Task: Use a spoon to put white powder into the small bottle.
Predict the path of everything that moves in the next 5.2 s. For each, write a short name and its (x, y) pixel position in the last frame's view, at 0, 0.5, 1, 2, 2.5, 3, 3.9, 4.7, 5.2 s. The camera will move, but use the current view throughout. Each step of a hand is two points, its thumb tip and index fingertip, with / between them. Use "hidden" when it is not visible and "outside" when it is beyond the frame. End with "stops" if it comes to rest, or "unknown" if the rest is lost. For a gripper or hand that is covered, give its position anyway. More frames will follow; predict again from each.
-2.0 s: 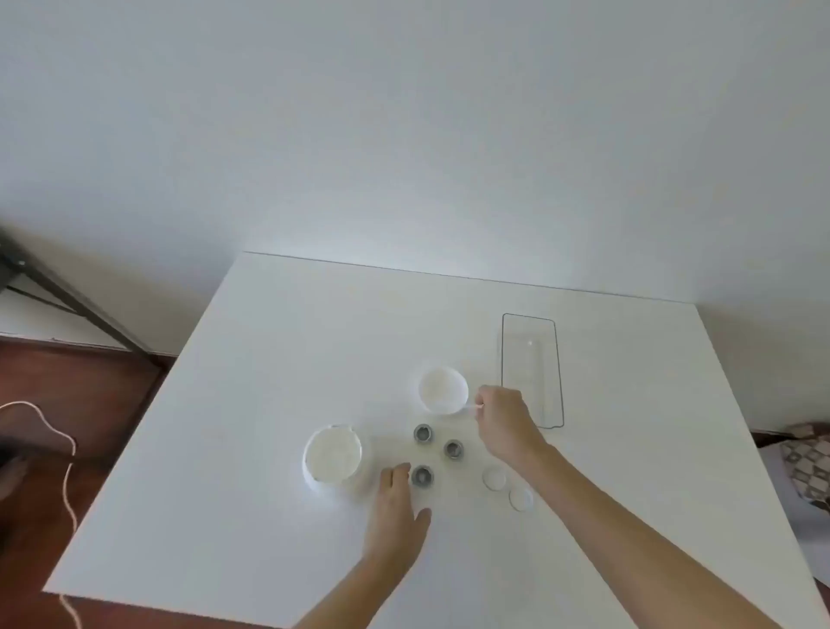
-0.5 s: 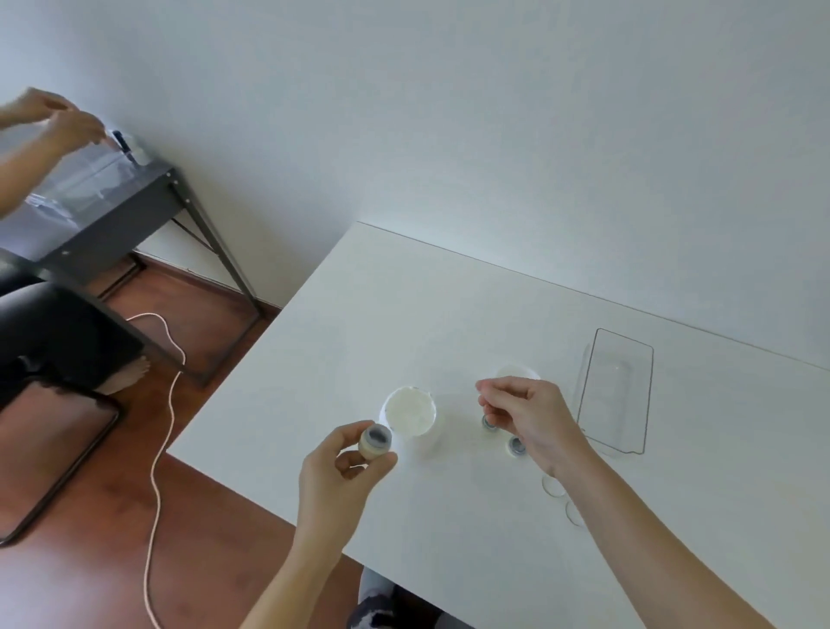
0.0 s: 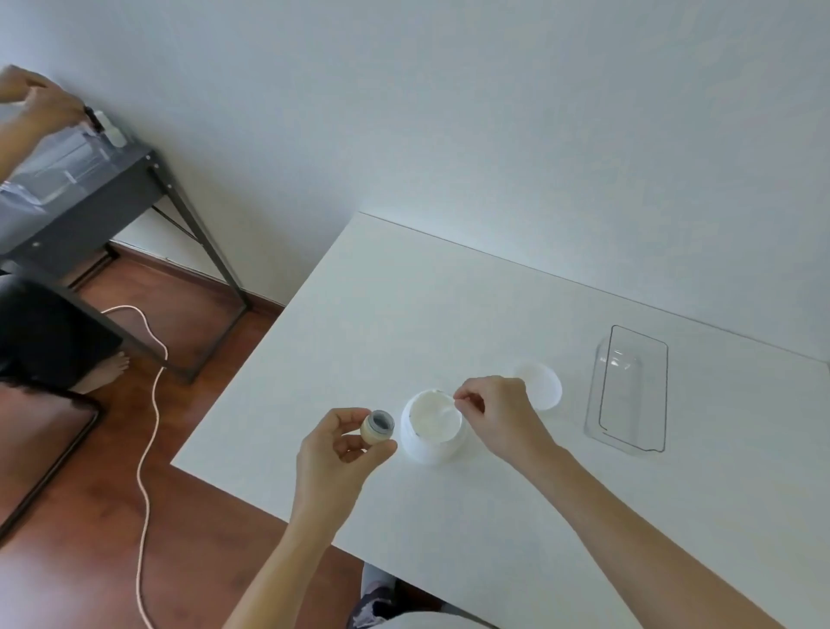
small open bottle: (377, 427) (370, 416) (385, 412) (423, 399) (415, 390) (392, 399) (391, 399) (417, 394) (413, 393)
small white plastic spoon: (456, 402) (438, 403) (467, 406) (455, 406) (470, 395) (453, 404) (469, 413) (458, 395) (454, 401)
left hand: (391, 447)/(374, 422) (379, 438)/(367, 412) (391, 433)/(388, 406) (431, 422)/(423, 395) (421, 413)/(415, 387) (398, 420)/(396, 395) (397, 419)/(391, 391) (421, 411)/(423, 385) (419, 410)/(420, 385)
right hand: (464, 396)/(456, 404) (474, 409)/(450, 415) (486, 405)/(477, 405) (474, 422)/(465, 414) (493, 399)/(488, 393) (458, 391)/(461, 402) (487, 404)/(483, 424) (473, 390)/(468, 400) (481, 398)/(474, 409)

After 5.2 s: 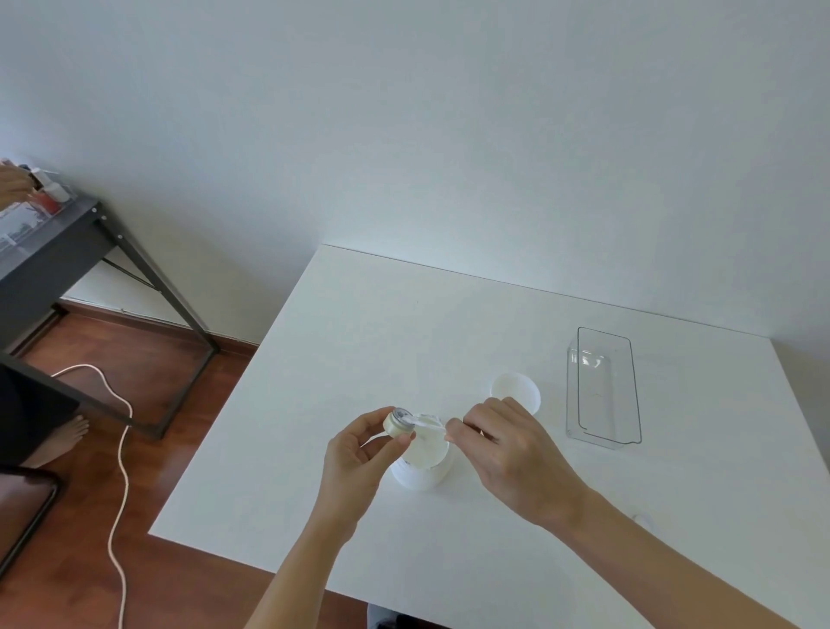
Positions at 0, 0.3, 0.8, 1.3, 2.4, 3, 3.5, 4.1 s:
small open bottle: (398, 421) (393, 418) (378, 426) (377, 428) (403, 424) (401, 421) (389, 419) (386, 425)
small white plastic spoon: (440, 425) (448, 422) (436, 426) (440, 432) (448, 402) (439, 423) (460, 415) (428, 439)
left hand: (407, 438)/(404, 413) (403, 435)/(392, 409) (392, 448)/(387, 422) (391, 449)/(383, 423) (415, 443)/(407, 418) (412, 437)/(404, 416) (398, 438)/(391, 411) (386, 441)/(385, 416)
right hand: (465, 419)/(460, 430) (475, 425)/(469, 433) (446, 416)/(448, 429) (446, 422)/(454, 437) (470, 395)/(469, 409) (478, 423)/(463, 431) (476, 409)/(476, 421) (437, 428)/(438, 437)

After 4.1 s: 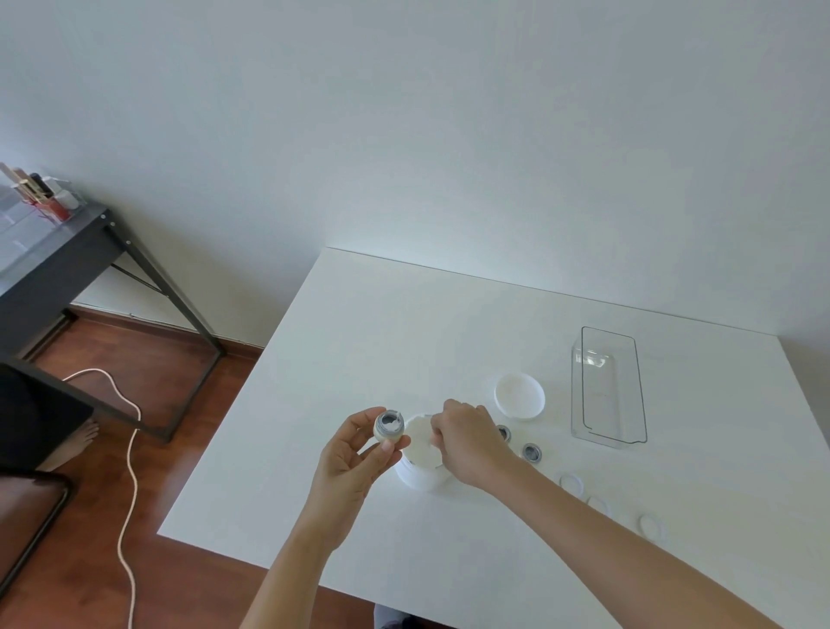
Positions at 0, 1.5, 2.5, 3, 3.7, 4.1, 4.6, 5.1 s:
small open bottle: (389, 425) (413, 419) (403, 418) (399, 421) (408, 425) (414, 419) (409, 418) (396, 419)
small white plastic spoon: (432, 440) (448, 421) (461, 430) (440, 439) (472, 400) (454, 402) (451, 426) (461, 429)
left hand: (389, 441)/(388, 417) (414, 429)/(416, 405) (400, 436)/(406, 405) (406, 443)/(404, 409) (417, 444)/(414, 415) (423, 436)/(422, 409) (422, 435)/(422, 410) (405, 436)/(404, 410)
right hand: (440, 429)/(442, 438) (473, 410)/(470, 424) (474, 419)/(476, 431) (445, 423)/(447, 436) (492, 390)/(488, 409) (473, 394)/(472, 408) (497, 413)/(477, 424) (474, 416)/(475, 428)

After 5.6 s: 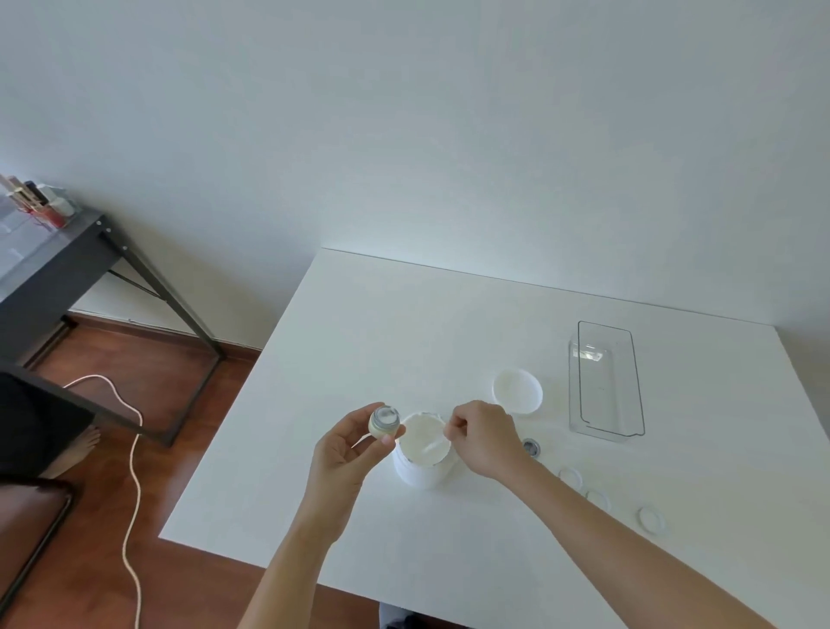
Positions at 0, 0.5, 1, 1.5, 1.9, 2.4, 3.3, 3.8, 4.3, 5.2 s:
small open bottle: (384, 421) (393, 423) (405, 416) (404, 414) (403, 414) (392, 420) (408, 423) (406, 419) (403, 418) (416, 424)
small white plastic spoon: (441, 438) (461, 410) (444, 399) (444, 423) (461, 398) (439, 438) (452, 403) (442, 430) (454, 422) (460, 408)
left hand: (392, 440)/(389, 412) (401, 442)/(398, 416) (417, 431)/(412, 406) (416, 425)/(413, 404) (415, 430)/(409, 403) (402, 438)/(395, 410) (419, 440)/(412, 412) (418, 434)/(413, 411) (417, 437)/(407, 410) (424, 443)/(421, 405)
right hand: (451, 424)/(457, 440) (480, 399)/(479, 416) (463, 393)/(464, 407) (480, 420)/(467, 428) (488, 398)/(485, 411) (447, 426)/(446, 433) (474, 398)/(476, 413) (472, 424)/(462, 433) (479, 421)/(478, 430) (477, 402)/(480, 422)

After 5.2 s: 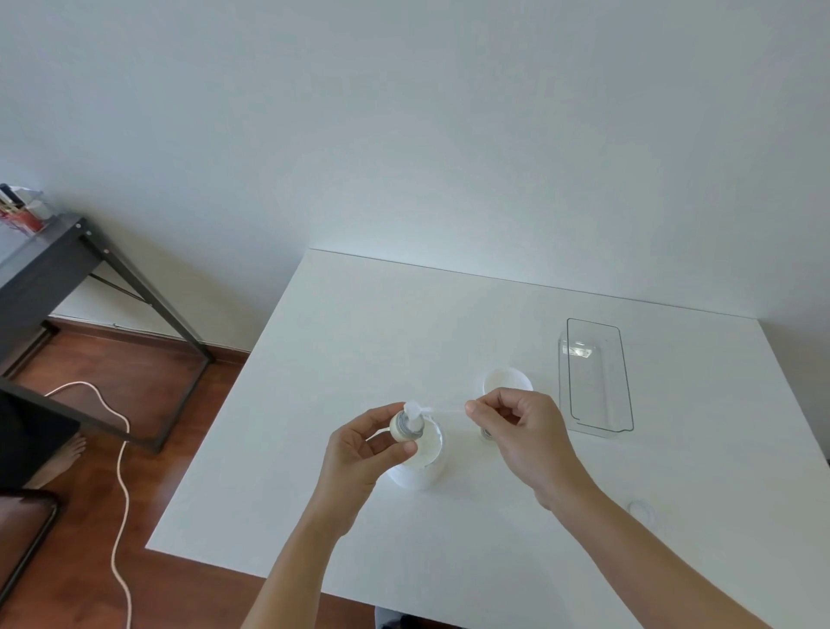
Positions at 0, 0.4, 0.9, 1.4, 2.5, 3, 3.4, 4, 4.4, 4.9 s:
small open bottle: (406, 425) (389, 418) (371, 421) (386, 428) (400, 426) (399, 426) (404, 426) (407, 432) (403, 427) (399, 425)
small white plastic spoon: (450, 409) (464, 404) (429, 446) (461, 411) (430, 441) (456, 412) (457, 412) (449, 420) (454, 417) (443, 407)
left hand: (415, 445)/(412, 406) (398, 436)/(391, 404) (382, 441)/(373, 411) (403, 450)/(387, 423) (412, 447)/(395, 426) (416, 449)/(396, 424) (418, 451)/(403, 422) (421, 459)/(410, 425) (419, 452)/(403, 423) (421, 447)/(395, 420)
right hand: (467, 402)/(470, 422) (481, 398)/(486, 415) (436, 425)/(441, 439) (479, 408)/(482, 425) (477, 443)/(452, 449) (474, 411)/(478, 427) (476, 404)/(481, 424) (467, 407)/(476, 423) (473, 406)/(480, 423) (463, 403)/(463, 417)

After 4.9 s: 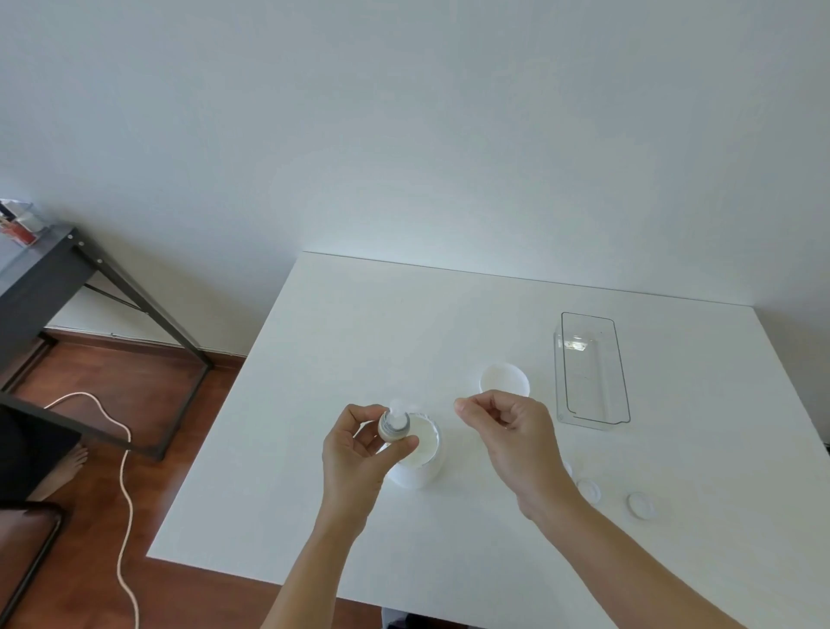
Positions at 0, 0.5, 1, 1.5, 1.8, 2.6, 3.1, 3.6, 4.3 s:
small open bottle: (393, 425) (368, 425) (366, 432) (395, 420) (393, 421) (390, 419) (403, 429) (399, 432) (386, 421)
small white plastic spoon: (436, 406) (431, 441) (455, 418) (432, 415) (427, 427) (445, 408) (447, 404) (452, 401) (426, 418)
left hand: (416, 446)/(389, 420) (384, 447)/(366, 421) (385, 451)/(362, 428) (416, 440)/(389, 420) (413, 440)/(390, 422) (410, 439)/(385, 418) (417, 450)/(404, 419) (416, 457)/(401, 427) (406, 433)/(377, 416)
right hand: (456, 401)/(456, 415) (434, 422)/(436, 432) (469, 409)/(474, 426) (449, 407)/(448, 418) (449, 417)/(443, 434) (465, 406)/(466, 421) (466, 391)/(470, 409) (472, 391)/(479, 404) (447, 409)/(449, 426)

